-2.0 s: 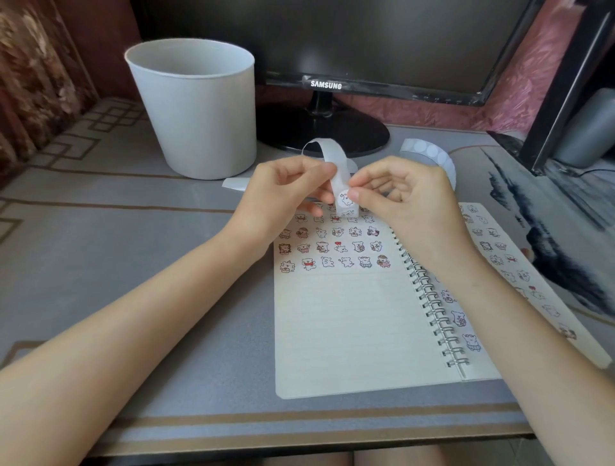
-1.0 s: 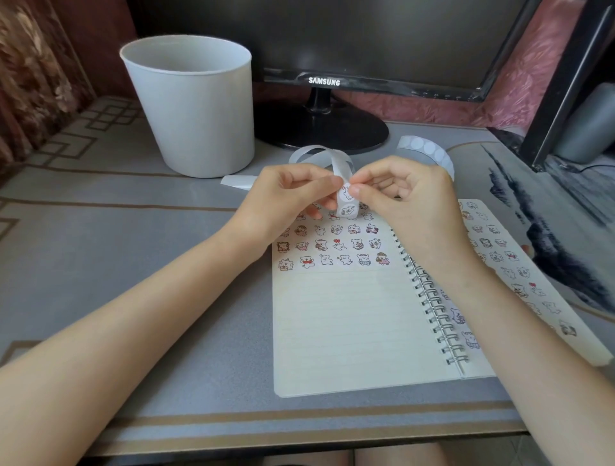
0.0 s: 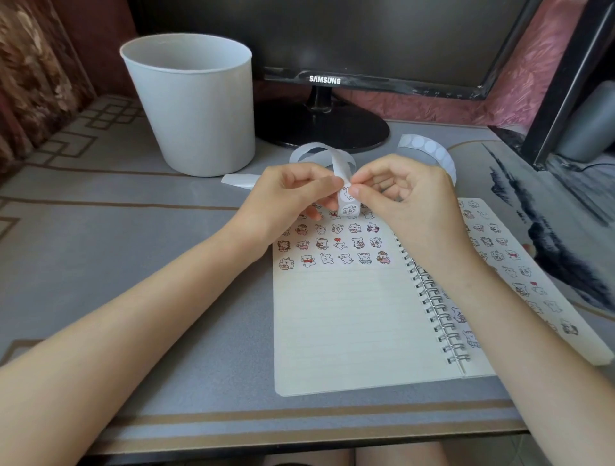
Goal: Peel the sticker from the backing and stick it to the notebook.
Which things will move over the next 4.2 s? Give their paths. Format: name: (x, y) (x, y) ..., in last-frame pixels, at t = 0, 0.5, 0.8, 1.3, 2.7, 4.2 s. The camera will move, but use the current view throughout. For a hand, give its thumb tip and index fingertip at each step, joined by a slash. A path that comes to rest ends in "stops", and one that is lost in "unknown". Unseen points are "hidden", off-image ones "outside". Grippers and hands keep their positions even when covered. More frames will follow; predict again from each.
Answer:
white sticker backing strip: (342, 170) (341, 173) (343, 177) (335, 173) (339, 186) (340, 184)
round cartoon sticker: (347, 194) (347, 195) (348, 201) (314, 232) (288, 281) (289, 282)
left hand: (339, 183)/(343, 193) (338, 183)/(342, 195) (338, 188)/(341, 201) (331, 186)/(333, 197) (331, 189)/(333, 200) (331, 185)/(335, 196)
right hand: (349, 188)/(350, 180) (348, 190)/(350, 187) (348, 196)/(350, 194) (316, 228)/(320, 225) (280, 269)/(290, 273) (347, 202)/(347, 200)

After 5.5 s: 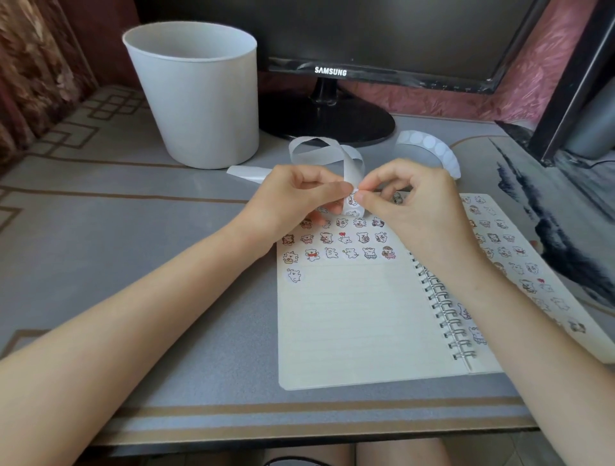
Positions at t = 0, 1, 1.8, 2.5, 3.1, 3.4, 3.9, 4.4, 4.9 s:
round cartoon sticker: (353, 200) (321, 265) (317, 271) stops
round cartoon sticker: (354, 213) (351, 209) (352, 208) (351, 209) (352, 208) (352, 207) (351, 205) (356, 202) (362, 191)
left hand: (350, 186)/(349, 198) (342, 184)/(340, 196) (344, 184)/(341, 196) (343, 185)/(341, 197) (344, 184)/(341, 198) (344, 184)/(341, 198) (342, 182)/(342, 195) (345, 172)/(344, 185) (353, 182)/(356, 191)
right hand: (354, 192)/(357, 190) (319, 259)/(320, 256) (311, 265)/(316, 263) (311, 266)/(314, 265) (310, 269)/(317, 256) (313, 252)/(322, 246) (317, 251)/(324, 247) (361, 197)/(366, 188) (372, 185)/(366, 176)

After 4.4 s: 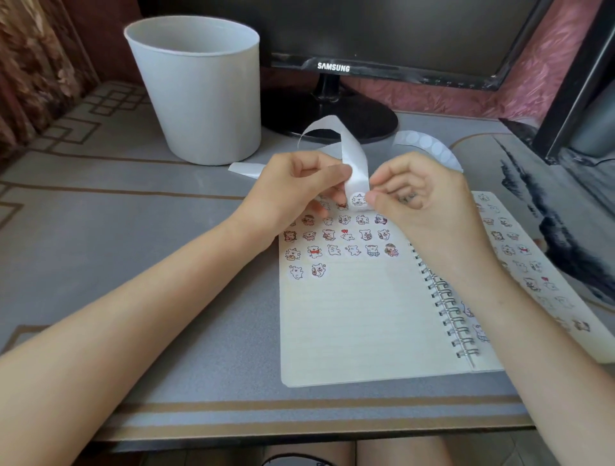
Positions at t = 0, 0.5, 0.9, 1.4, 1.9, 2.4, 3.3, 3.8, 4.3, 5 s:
round cartoon sticker: (358, 199) (365, 188) (364, 195) (355, 198) (342, 267) stops
left hand: (348, 169)/(347, 182) (356, 178)/(359, 188) (357, 182)/(362, 191) (348, 180)/(348, 193) (349, 181)/(346, 195) (350, 180)/(347, 195) (350, 181)/(347, 195) (348, 179)/(346, 194) (350, 175)/(350, 188) (365, 185)/(366, 195)
right hand: (364, 194)/(369, 184) (375, 182)/(370, 173) (367, 189)/(370, 182) (358, 198)/(361, 199) (334, 258)/(340, 256) (329, 260)/(337, 258) (331, 261)/(342, 246) (337, 254)/(345, 243) (365, 199)/(374, 194) (372, 193)/(373, 187)

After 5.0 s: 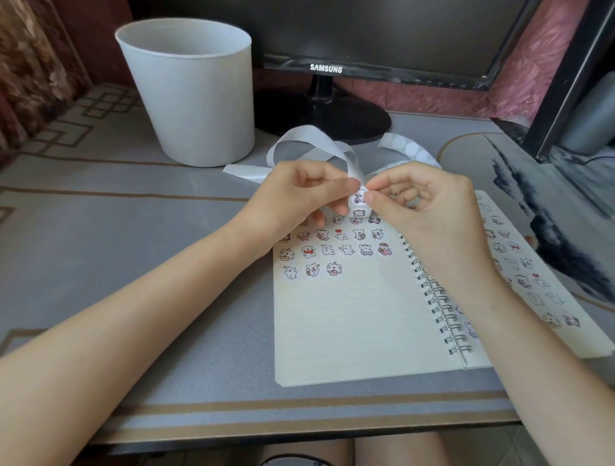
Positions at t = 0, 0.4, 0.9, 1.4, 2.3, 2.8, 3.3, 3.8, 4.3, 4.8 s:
white sticker backing strip: (356, 173) (359, 176) (352, 187) (352, 189) (354, 190) (353, 190) (354, 190) (355, 188) (362, 175) (363, 181)
round cartoon sticker: (360, 197) (361, 201) (345, 248) (354, 266) stops
round cartoon sticker: (359, 213) (360, 219) (352, 213) (352, 213) (352, 215) (352, 215) (354, 216) (356, 212) (363, 196) (364, 202)
left hand: (357, 185)/(359, 195) (358, 189)/(359, 200) (346, 184)/(343, 198) (345, 183)/(343, 197) (346, 185)/(343, 199) (347, 184)/(343, 200) (348, 186)/(345, 200) (349, 180)/(343, 199) (356, 179)/(355, 197) (358, 187)/(355, 200)
right hand: (365, 193)/(365, 187) (362, 197)/(366, 195) (342, 246)/(345, 241) (345, 260)/(351, 258) (342, 263)/(353, 260) (352, 254)/(353, 244) (338, 269)/(354, 242) (362, 200)/(372, 190) (369, 192)/(371, 182) (368, 199)/(368, 192)

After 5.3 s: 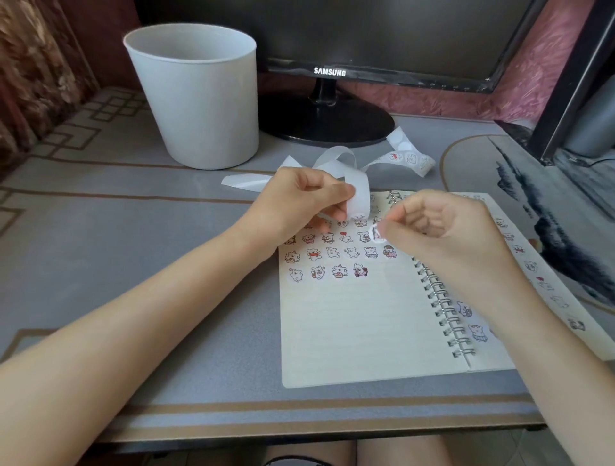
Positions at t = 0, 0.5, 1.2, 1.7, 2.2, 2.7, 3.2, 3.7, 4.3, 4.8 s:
white sticker backing strip: (358, 189) (355, 192) (357, 193) (356, 193) (357, 194) (360, 191) (364, 183) (366, 179) (364, 184) (363, 193)
round cartoon sticker: (378, 233) (379, 267) stops
round cartoon sticker: hidden hidden hidden hidden hidden hidden (365, 207) (368, 206) (369, 208) (403, 264)
left hand: (351, 190)/(350, 203) (348, 191)/(346, 205) (350, 192)/(347, 207) (351, 193)/(347, 209) (351, 193)/(347, 210) (352, 186)/(347, 205) (354, 173)/(357, 190) (365, 192)/(366, 204) (360, 193)/(355, 210) (357, 194)/(352, 211)
right hand: (377, 225)/(382, 224) (372, 257)/(377, 259) (370, 259)/(378, 262) (369, 263)/(379, 257) (374, 255)/(381, 252) (382, 220)/(384, 218) (369, 203)/(374, 197) (375, 204)/(372, 197) (372, 204)/(376, 206) (396, 256)/(402, 253)

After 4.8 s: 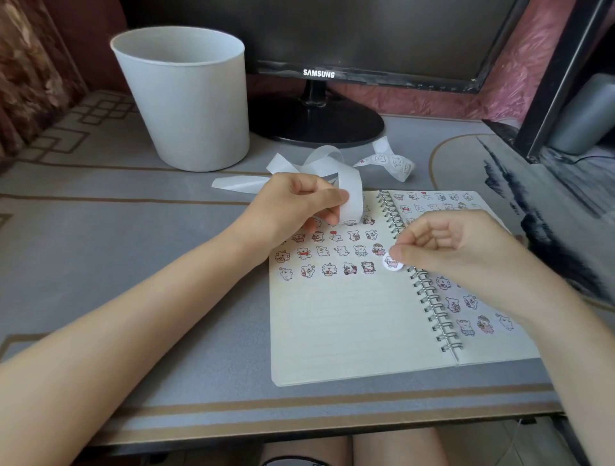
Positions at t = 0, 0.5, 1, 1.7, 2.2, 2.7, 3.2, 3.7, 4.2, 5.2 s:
white sticker backing strip: (352, 192) (352, 193) (353, 194) (352, 193) (351, 192) (348, 189) (357, 169) (348, 177) (347, 178) (344, 186)
round cartoon sticker: (352, 221) (351, 222) (352, 222) (352, 222) (351, 222) (349, 216) (356, 193) (354, 196) (347, 203) (286, 289)
left hand: (346, 194)/(341, 210) (348, 194)/(344, 211) (347, 194)/(342, 212) (349, 195)/(343, 213) (348, 194)/(341, 212) (341, 183)/(337, 198) (346, 181)/(347, 193) (349, 188)/(352, 195) (339, 187)/(339, 202) (334, 188)/(332, 203)
right hand: (386, 254)/(391, 250) (379, 257)/(386, 256) (377, 258)/(384, 259) (384, 249)/(391, 246) (379, 250)/(391, 246) (357, 203)/(365, 196) (357, 193)/(359, 182) (354, 197)/(358, 186) (350, 203)/(353, 198) (282, 282)/(286, 284)

